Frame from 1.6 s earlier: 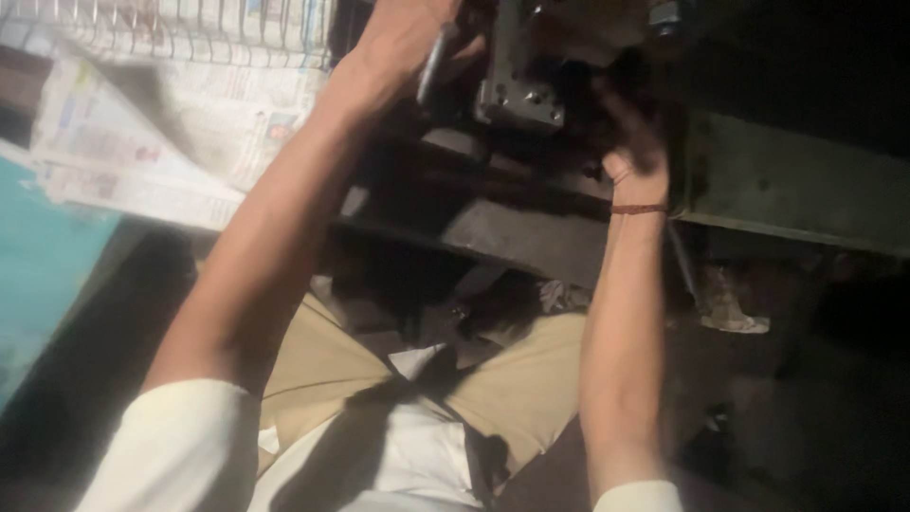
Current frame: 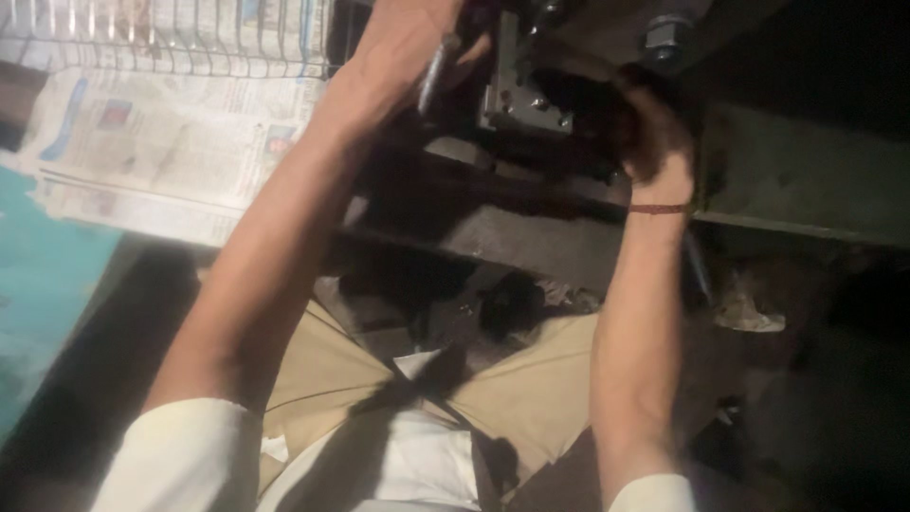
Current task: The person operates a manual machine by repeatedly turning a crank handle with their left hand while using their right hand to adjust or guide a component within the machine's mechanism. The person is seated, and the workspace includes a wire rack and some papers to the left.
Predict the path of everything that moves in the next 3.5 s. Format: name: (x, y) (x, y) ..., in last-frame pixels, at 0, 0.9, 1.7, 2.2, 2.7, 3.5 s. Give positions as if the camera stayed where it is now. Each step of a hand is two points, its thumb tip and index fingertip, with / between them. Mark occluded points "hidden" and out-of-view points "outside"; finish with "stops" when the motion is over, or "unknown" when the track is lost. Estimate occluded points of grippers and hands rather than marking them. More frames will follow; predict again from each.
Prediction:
metal wire rack: (185, 34) hidden (195, 51) stops
right hand: (635, 89)/(624, 80) (627, 80)/(610, 74) (614, 76)/(598, 71) (614, 76)/(599, 71) (615, 80)/(599, 76) (600, 78)/(605, 56)

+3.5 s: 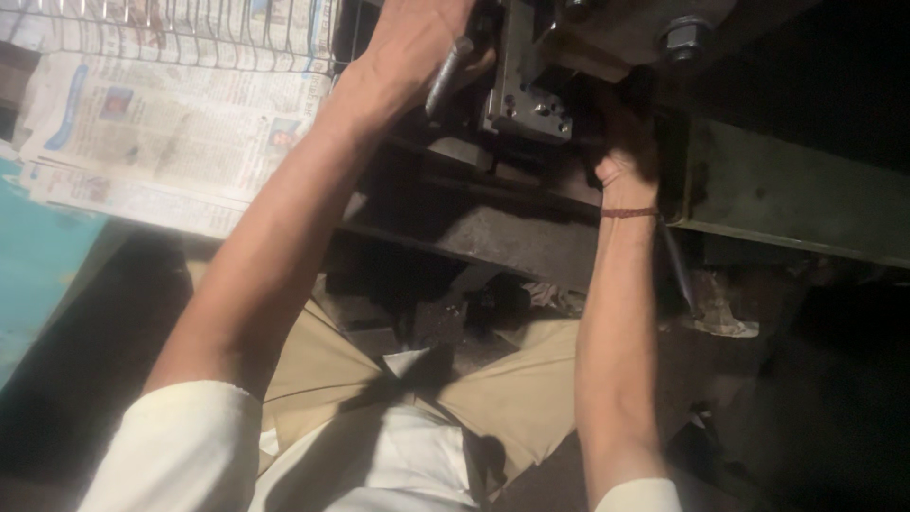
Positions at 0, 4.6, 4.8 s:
metal wire rack: (199, 31) (197, 8) (201, 11)
left hand: (489, 49)/(472, 8) (479, 54)/outside (484, 52)/outside
right hand: (598, 87)/(604, 67) (601, 102)/(598, 85) (599, 101)/(596, 82)

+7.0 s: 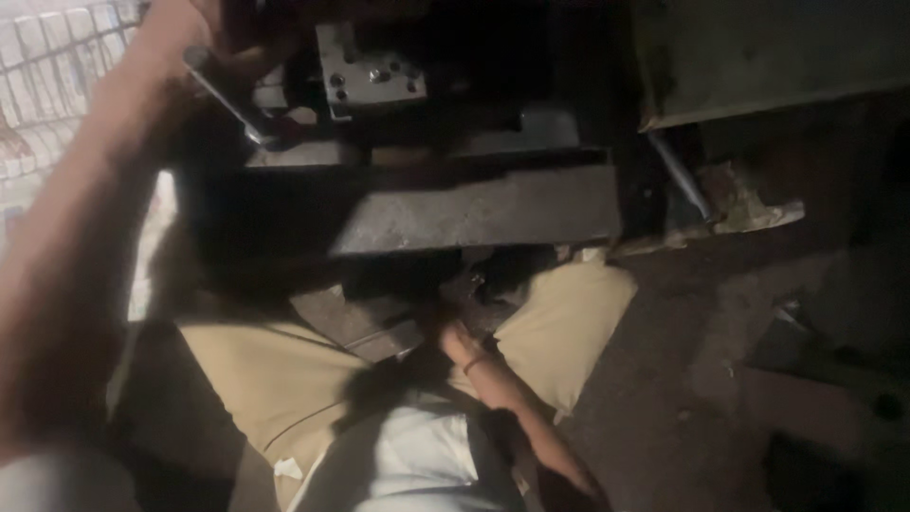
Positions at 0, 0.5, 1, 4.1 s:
metal wire rack: (60, 85) (53, 105) (2, 138) hidden
left hand: (298, 34)/(300, 4) outside/(312, 25) (292, 18)/(275, 13) unknown

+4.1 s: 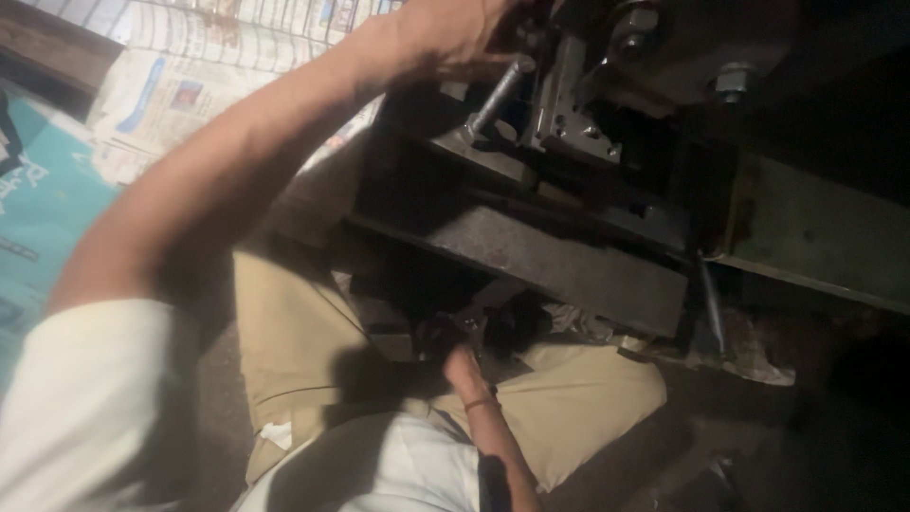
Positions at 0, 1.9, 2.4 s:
metal wire rack: hidden (111, 40) (83, 114)
right hand: (433, 341)/(425, 332) (392, 344)/(398, 324) (245, 252)/(290, 143)

